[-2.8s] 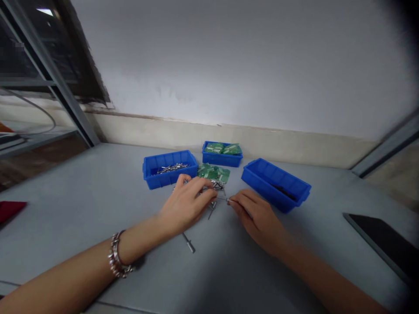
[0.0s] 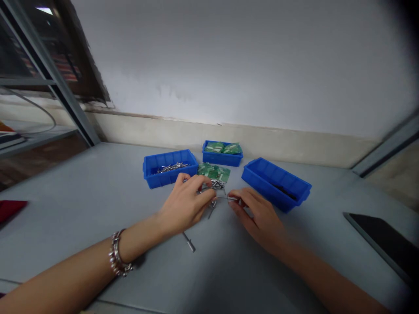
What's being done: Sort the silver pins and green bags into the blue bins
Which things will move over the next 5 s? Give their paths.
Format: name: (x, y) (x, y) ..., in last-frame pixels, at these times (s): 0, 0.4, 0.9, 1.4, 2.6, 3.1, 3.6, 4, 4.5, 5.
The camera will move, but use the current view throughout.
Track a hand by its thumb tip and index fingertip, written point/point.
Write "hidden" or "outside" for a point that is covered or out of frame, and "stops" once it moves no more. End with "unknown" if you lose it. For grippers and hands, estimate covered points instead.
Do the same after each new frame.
right hand: (232, 203)/(227, 198) (233, 203)/(227, 201) (233, 203)/(228, 205) (233, 202)/(228, 207) (233, 202)/(228, 207) (232, 204)/(226, 206) (233, 204)/(227, 205) (229, 207)/(225, 211) (231, 203)/(228, 211) (229, 207)/(224, 206)

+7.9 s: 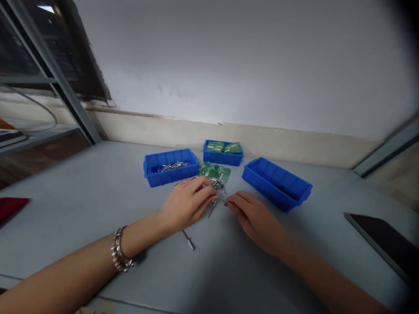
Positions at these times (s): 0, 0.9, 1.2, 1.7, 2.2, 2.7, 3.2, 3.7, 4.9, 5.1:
silver pin: (221, 200) (222, 198) (223, 198) (222, 198) (197, 168) hidden hidden hidden hidden hidden
left hand: (214, 197)/(214, 195) (216, 198)/(213, 198) (215, 198)/(213, 198) (215, 198)/(213, 198) (196, 171)/(194, 170) (184, 165)/(180, 166) (198, 186)/(198, 183) (193, 188)/(194, 189) (205, 192)/(208, 194) (209, 199)/(212, 201)
right hand: (230, 203)/(224, 207) (234, 202)/(226, 205) (234, 201)/(227, 206) (234, 201)/(226, 205) (233, 201)/(226, 203) (232, 206)/(224, 207) (230, 209)/(224, 211) (229, 210)/(223, 212) (230, 207)/(223, 198) (229, 208)/(222, 208)

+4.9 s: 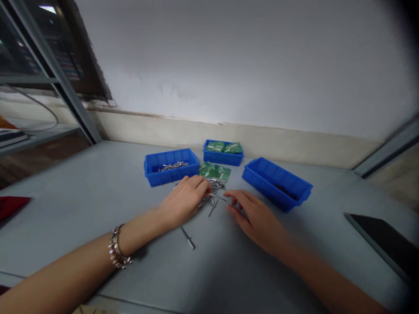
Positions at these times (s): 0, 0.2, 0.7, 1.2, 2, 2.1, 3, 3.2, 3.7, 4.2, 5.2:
left hand: (205, 191)/(208, 194) (209, 199)/(213, 200) (215, 198)/(215, 197) stops
right hand: (230, 206)/(223, 198) (229, 208)/(222, 208) (230, 205)/(227, 210) (232, 201)/(226, 201) (236, 200)/(226, 199) (236, 200)/(226, 199) (231, 202)/(227, 201) (233, 201)/(227, 202) (234, 200)/(229, 203) (235, 200)/(231, 206) (233, 200)/(231, 209)

